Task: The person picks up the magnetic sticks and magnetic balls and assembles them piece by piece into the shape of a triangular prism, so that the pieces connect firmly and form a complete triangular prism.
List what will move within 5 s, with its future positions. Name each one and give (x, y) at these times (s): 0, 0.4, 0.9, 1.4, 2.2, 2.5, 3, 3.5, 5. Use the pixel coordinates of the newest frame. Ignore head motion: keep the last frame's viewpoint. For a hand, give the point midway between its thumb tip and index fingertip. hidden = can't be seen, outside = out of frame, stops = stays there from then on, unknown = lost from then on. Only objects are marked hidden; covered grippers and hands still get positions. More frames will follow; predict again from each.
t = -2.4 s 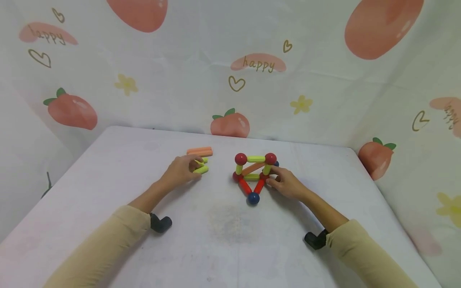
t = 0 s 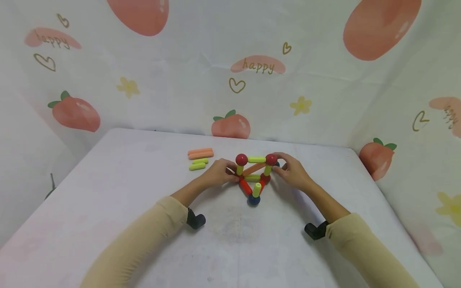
blue magnetic ball: (277, 164) (278, 164) (280, 153) (259, 181) stops
long orange magnetic stick: (201, 155) (201, 155) (201, 155) (201, 155) (201, 155) (201, 155) (201, 155) (201, 155) (240, 183)
left hand: (238, 177) (237, 177) (237, 176) (238, 177) (238, 176) (237, 175) (200, 150) (190, 156) (230, 167)
right hand: (270, 163) (273, 164) (276, 155) (256, 183) (271, 177) (264, 177) stops

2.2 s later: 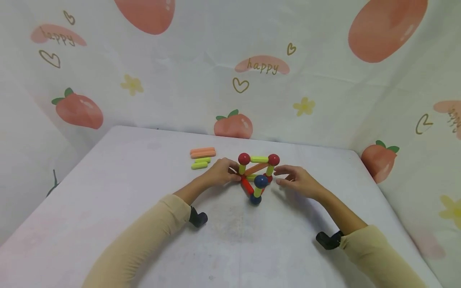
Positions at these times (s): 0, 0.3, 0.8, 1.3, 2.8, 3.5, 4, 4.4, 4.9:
long orange magnetic stick: (203, 154) (203, 154) (203, 154) (204, 154) (243, 182) (249, 179) stops
left hand: (240, 176) (239, 175) (203, 149) (192, 155) (233, 166) (244, 158) (233, 159) (197, 158) (196, 162)

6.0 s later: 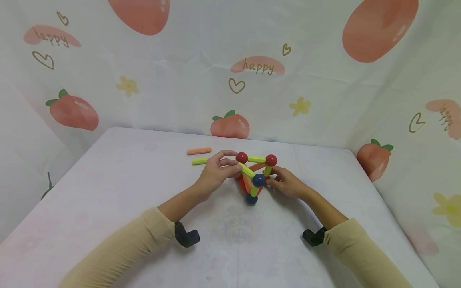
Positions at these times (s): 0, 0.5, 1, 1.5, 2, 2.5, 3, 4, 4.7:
short lime green magnetic stick: (254, 191) (254, 191) (254, 191) (254, 191) (243, 184) (240, 174) stops
blue magnetic ball: (259, 181) (259, 181) (259, 181) (259, 181) (246, 173) (241, 163) stops
long orange magnetic stick: (246, 182) (246, 182) (246, 182) (246, 182) (249, 170) (251, 160) stops
short lime green magnetic stick: (246, 170) (248, 170) (249, 170) (249, 168) (247, 160) (249, 154) stops
long orange magnetic stick: (200, 150) (200, 150) (200, 150) (200, 150) (200, 150) (200, 150) (200, 150) (207, 158) (241, 183)
left hand: (237, 161) (238, 159) (239, 158) (239, 176) (240, 176) (234, 170) (199, 145) (193, 152) (228, 170)

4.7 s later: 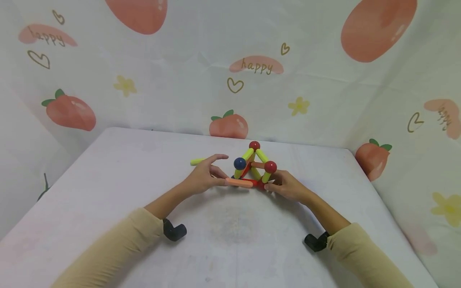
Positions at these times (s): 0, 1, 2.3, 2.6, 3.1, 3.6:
long orange magnetic stick: (239, 183) (251, 177) stops
short lime green magnetic stick: (197, 162) (197, 162) (199, 161) (202, 159) (236, 147) (257, 165)
left hand: (227, 170) (242, 165) (198, 157) (199, 155) (230, 142) (255, 158)

